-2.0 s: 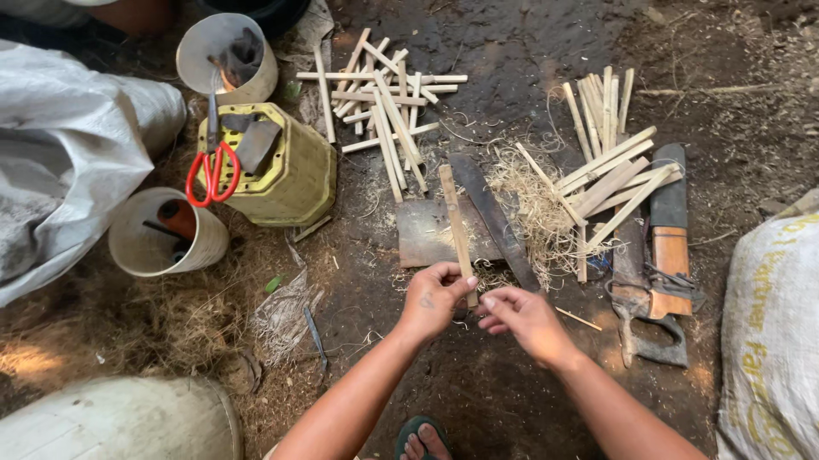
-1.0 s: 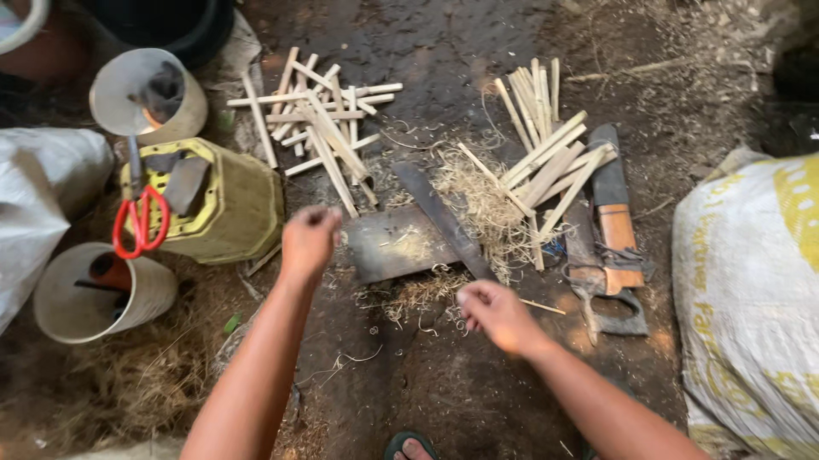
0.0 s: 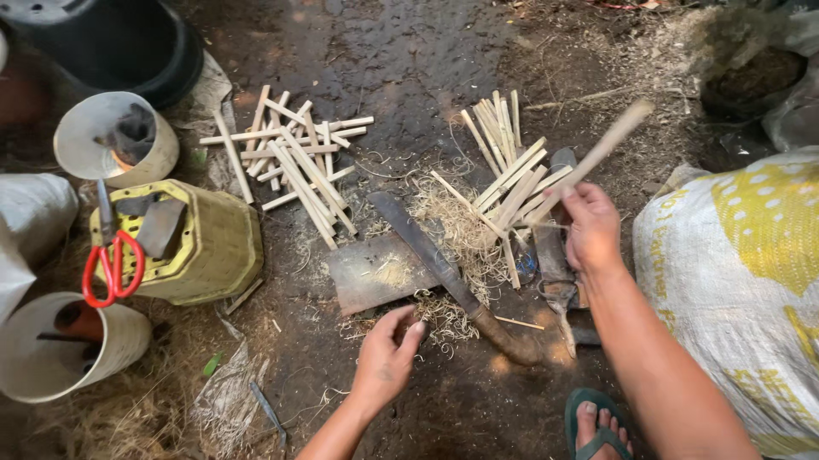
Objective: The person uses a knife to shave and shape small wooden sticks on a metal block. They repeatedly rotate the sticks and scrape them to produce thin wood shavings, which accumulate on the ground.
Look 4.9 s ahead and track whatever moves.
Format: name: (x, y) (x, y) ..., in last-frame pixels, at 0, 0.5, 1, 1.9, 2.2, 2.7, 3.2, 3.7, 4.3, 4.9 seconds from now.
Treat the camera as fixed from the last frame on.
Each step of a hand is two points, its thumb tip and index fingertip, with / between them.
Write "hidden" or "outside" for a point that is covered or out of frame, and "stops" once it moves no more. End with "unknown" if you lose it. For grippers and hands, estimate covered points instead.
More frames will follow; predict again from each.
flat pale wooden stick: (589, 164) (495, 224) (375, 299) (392, 265) (387, 259) (388, 264) (393, 258) (386, 261) (394, 284) (407, 271)
long dark machete knife: (448, 277) (448, 277) (441, 280) (432, 277) (422, 255) (422, 269) (425, 272) (418, 273) (421, 284) (384, 285)
left hand: (417, 328)/(409, 310) (431, 327)/(417, 289) (351, 300)/(352, 290) (391, 268)/(383, 267) (392, 263)/(383, 262) (398, 264)/(386, 262) (397, 264)/(386, 259) (383, 273)/(372, 263) (369, 310)/(369, 296) (384, 315)/(380, 304)
right hand: (569, 188)/(562, 190) (492, 235)/(484, 239) (458, 326)/(477, 290) (443, 318)/(443, 324) (444, 304)/(442, 322) (445, 295)/(443, 322) (445, 303)/(441, 332) (439, 317)/(441, 344) (440, 315)/(449, 336) (428, 325)/(438, 334)

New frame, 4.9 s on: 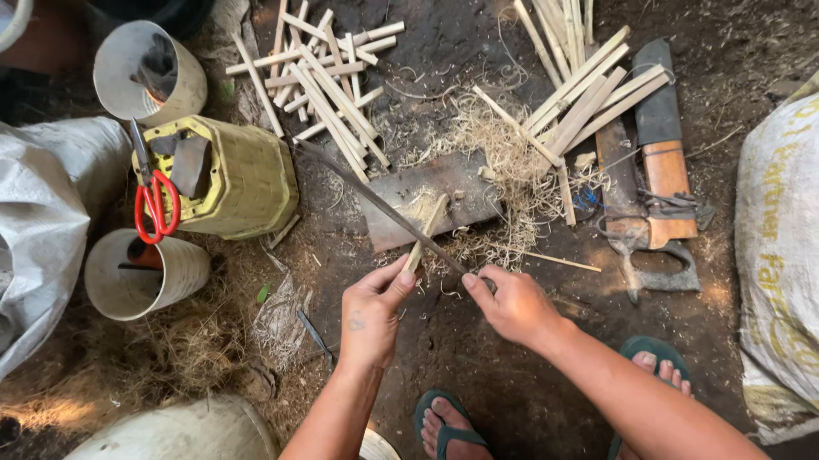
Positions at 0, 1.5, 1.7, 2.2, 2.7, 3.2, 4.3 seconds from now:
long dark machete knife: (416, 234) (470, 237) (397, 250) (472, 228) (401, 258) hidden (412, 250)
right hand: (465, 280)/(478, 287) (489, 274)/(497, 300) (468, 304)/(473, 307) (494, 257)/(508, 271) (467, 305)/(473, 307) (476, 286)/(484, 293) (474, 296)/(485, 305)

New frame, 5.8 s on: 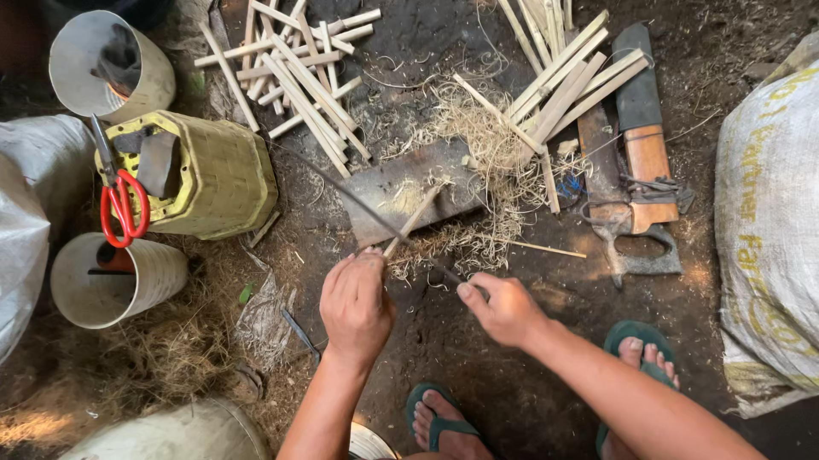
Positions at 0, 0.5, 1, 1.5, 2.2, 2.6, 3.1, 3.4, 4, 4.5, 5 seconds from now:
flat pale wooden stick: (411, 222) (404, 230) (401, 235) (401, 233) (399, 229) (400, 242) (415, 233) (408, 233) (413, 229) stops
long dark machete knife: (403, 239) (458, 216) (454, 215) (455, 209) (449, 202) (444, 214) (427, 225) (411, 232) (413, 239) (403, 251) (412, 249)
left hand: (373, 268)/(378, 261) (376, 269)/(375, 261) (376, 269)/(373, 261) (375, 268)/(379, 256) (384, 278)/(387, 260) (386, 265)/(374, 248) (389, 270)/(384, 265) (389, 272)/(383, 268) (397, 279)/(397, 266) (393, 273)/(392, 266) (402, 285)/(402, 271)
right hand: (467, 291)/(474, 297) (482, 249)/(501, 268) (474, 242)/(495, 270) (472, 251)/(484, 265) (476, 251)/(490, 282) (475, 257)/(485, 285) (468, 267)/(485, 278) (458, 277)/(480, 285) (462, 292)/(469, 298) (470, 291)/(478, 300) (468, 290)/(478, 302)

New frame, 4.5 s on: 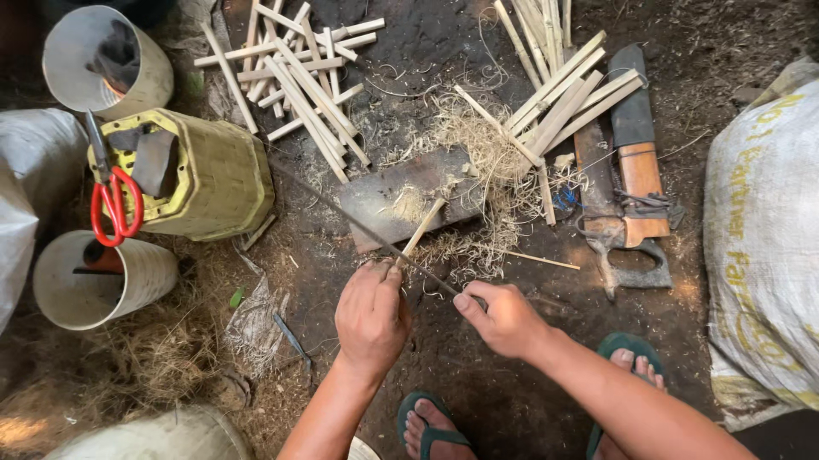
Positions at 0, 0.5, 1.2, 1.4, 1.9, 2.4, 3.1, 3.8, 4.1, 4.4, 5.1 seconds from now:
long dark machete knife: (398, 254) (407, 252) (418, 248) (464, 211) (464, 211) (415, 248) (456, 213) (455, 217) (461, 210) (451, 220) (426, 247)
left hand: (393, 274)/(391, 267) (402, 287)/(402, 272) (399, 278)/(397, 273) (404, 281)/(401, 273) (398, 283)/(394, 276) (400, 293)/(397, 286) (401, 291)/(398, 286) (393, 286)/(393, 282) (391, 286)/(390, 281) (401, 291)/(401, 279) (416, 309)/(421, 295)
right hand: (465, 293)/(473, 302) (463, 292)/(472, 304) (468, 279)/(479, 281) (491, 248)/(507, 259) (493, 247)/(506, 257) (462, 286)/(471, 286) (476, 258)/(489, 268) (474, 262)/(487, 272) (483, 255)/(496, 265) (477, 266)/(488, 275) (481, 275)/(493, 272)

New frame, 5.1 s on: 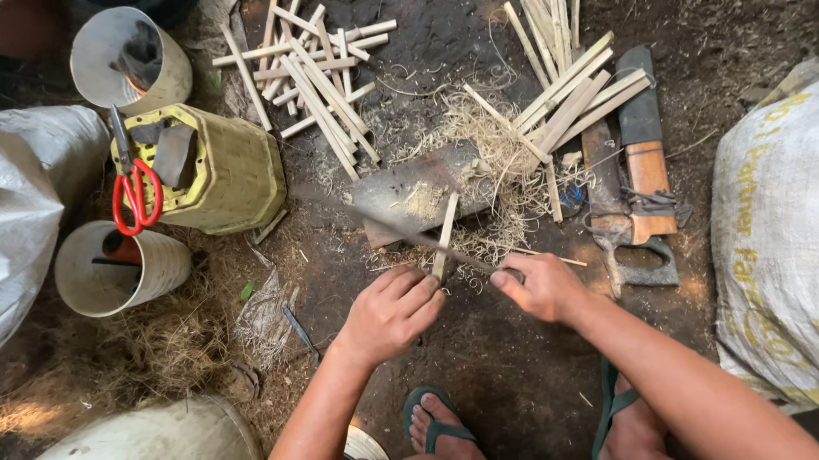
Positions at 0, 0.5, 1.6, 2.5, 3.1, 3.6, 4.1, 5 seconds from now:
flat pale wooden stick: (445, 236) (426, 244) (448, 277) (389, 236) (413, 216) (423, 210) stops
long dark machete knife: (442, 248) (457, 204) (474, 204) (487, 192) (467, 187) (385, 225) (386, 221) (468, 210)
left hand: (431, 308)/(437, 293) (415, 294)/(419, 285) (447, 292)/(459, 277) (347, 241)/(344, 229) (389, 235)/(394, 227) (391, 242)/(400, 243) (395, 242)/(402, 242) (383, 239)/(388, 228)
right hand: (495, 279)/(507, 277) (508, 237)/(528, 247) (455, 231)/(454, 245) (500, 240)/(522, 218) (475, 278)/(477, 269) (444, 281)/(450, 279) (447, 276)/(453, 278) (476, 242)/(486, 266)

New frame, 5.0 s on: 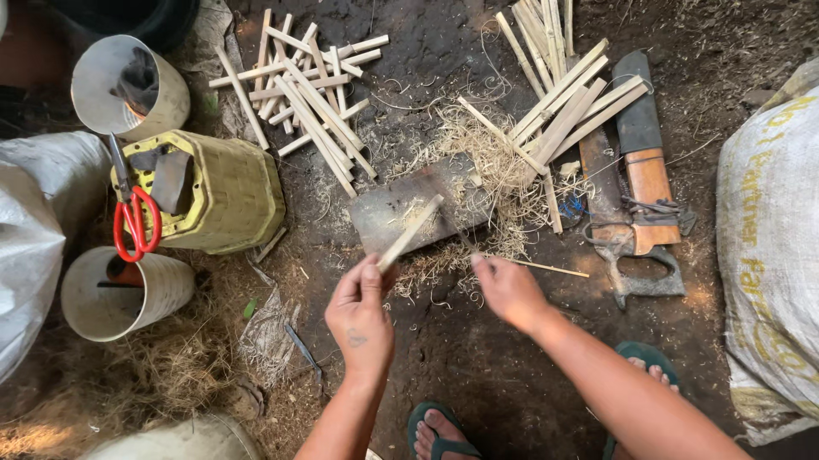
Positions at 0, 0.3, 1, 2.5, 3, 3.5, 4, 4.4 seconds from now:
flat pale wooden stick: (409, 234) (411, 238) (418, 249) (416, 241) (417, 246) (417, 240) (412, 248) (417, 235)
long dark machete knife: (461, 230) (454, 225) (460, 235) (404, 259) (462, 245) (463, 229) (467, 234) (384, 258)
left hand: (372, 266)/(377, 254) (384, 268)/(389, 253) (386, 278)/(392, 270) (380, 276)/(385, 277) (379, 272)/(386, 276) (385, 274)/(389, 286) (375, 277)/(383, 288) (384, 276)/(383, 279)
right hand: (469, 262)/(481, 284) (477, 256)/(495, 277) (475, 263)/(488, 282) (457, 303)/(465, 310) (484, 277)/(493, 289) (483, 262)/(501, 284) (489, 265)/(502, 275) (451, 309)/(466, 319)

